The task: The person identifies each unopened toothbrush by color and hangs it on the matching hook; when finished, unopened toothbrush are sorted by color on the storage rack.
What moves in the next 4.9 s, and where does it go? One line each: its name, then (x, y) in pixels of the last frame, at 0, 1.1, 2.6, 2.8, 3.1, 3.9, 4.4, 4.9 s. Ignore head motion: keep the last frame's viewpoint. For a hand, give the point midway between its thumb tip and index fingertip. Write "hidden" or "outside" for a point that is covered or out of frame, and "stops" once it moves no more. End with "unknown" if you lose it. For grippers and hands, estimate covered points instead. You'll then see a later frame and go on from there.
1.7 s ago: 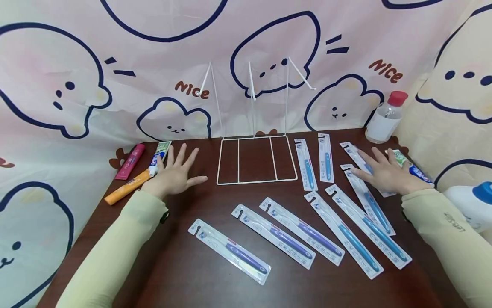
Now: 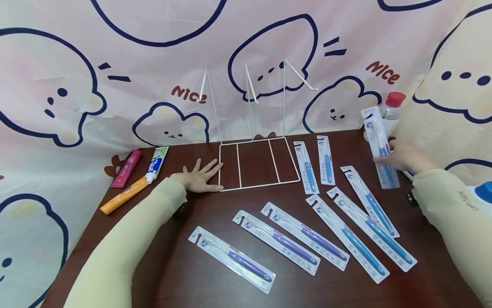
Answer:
blue toothbrush in package: hidden (316, 124) (288, 94) stops
blue toothbrush in package: (371, 201) (371, 201) (371, 201) (371, 201) (371, 201) (377, 201) (379, 200) (376, 171)

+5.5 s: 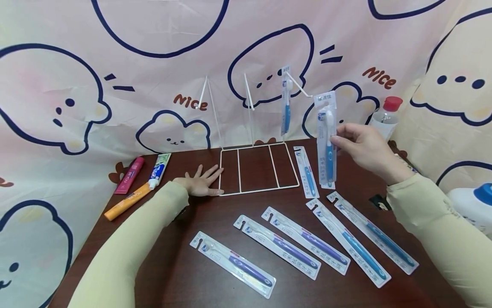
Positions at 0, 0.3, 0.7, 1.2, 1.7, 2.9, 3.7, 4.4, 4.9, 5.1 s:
blue toothbrush in package: (327, 140) (316, 131) (310, 131) (292, 115) (287, 105) stops
blue toothbrush in package: (326, 165) (326, 165) (326, 165) (326, 165) (326, 165) (326, 165) (341, 167) (358, 149) (345, 141) (332, 139)
right hand: (326, 137) (316, 131) (308, 128) (291, 115) (287, 107) (320, 153) (338, 167) (349, 154) (336, 150) (324, 149)

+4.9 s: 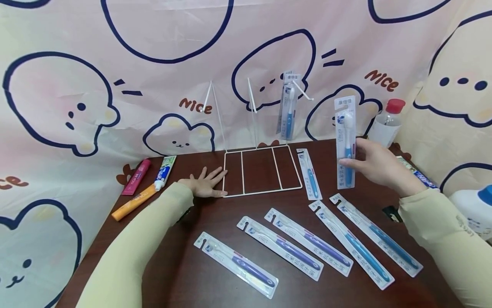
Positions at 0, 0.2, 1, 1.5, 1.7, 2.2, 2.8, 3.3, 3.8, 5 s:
blue toothbrush in package: (346, 142) (333, 141) (308, 132) (296, 120) (293, 116) stops
blue toothbrush in package: (309, 174) (309, 174) (309, 174) (309, 174) (309, 174) (309, 174) (309, 174) (310, 175) (318, 172) (319, 133)
right hand: (337, 151) (325, 151) (300, 140) (287, 128) (286, 124) (286, 124) (298, 154) (304, 173) (314, 170) (309, 135)

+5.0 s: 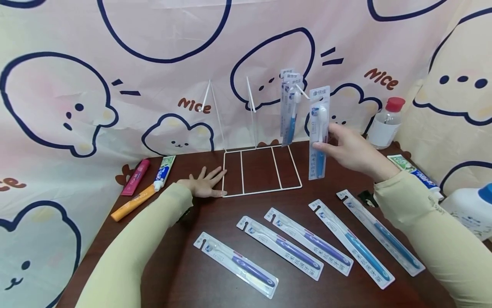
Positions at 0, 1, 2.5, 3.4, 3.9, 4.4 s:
blue toothbrush in package: (318, 133) (298, 121) (293, 117) stops
blue toothbrush in package: (381, 232) (381, 232) (377, 231) (373, 209) (345, 158) (318, 137)
right hand: (309, 135) (290, 121) (354, 212) (361, 204) (338, 154) (309, 131)

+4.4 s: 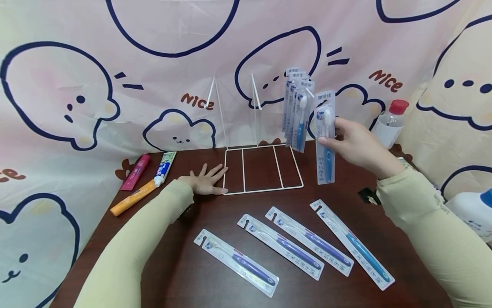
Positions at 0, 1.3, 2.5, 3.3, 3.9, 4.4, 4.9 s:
blue toothbrush in package: (325, 137) (306, 119) (302, 120) stops
blue toothbrush in package: (352, 244) (352, 244) (356, 243) (355, 203) (329, 138) (320, 134) (313, 126)
right hand: (314, 131) (297, 119) (338, 228) (343, 202) (321, 138) (312, 131) (301, 124)

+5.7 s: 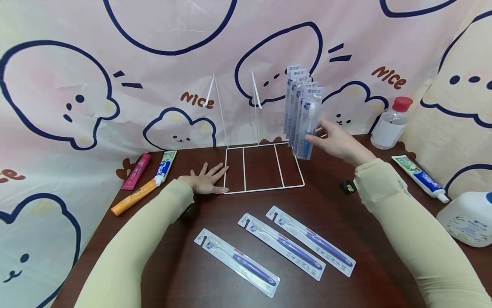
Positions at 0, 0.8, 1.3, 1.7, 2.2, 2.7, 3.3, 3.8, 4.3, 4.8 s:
purple toothbrush in package: (311, 240) (310, 240) (317, 224) (313, 203) (289, 166) (270, 142) (263, 128) (254, 111) (254, 109) (256, 106)
right hand: (301, 130) (296, 228) (310, 222) (308, 205) (281, 167) (261, 141) (254, 124) (249, 107) (249, 106) (254, 123)

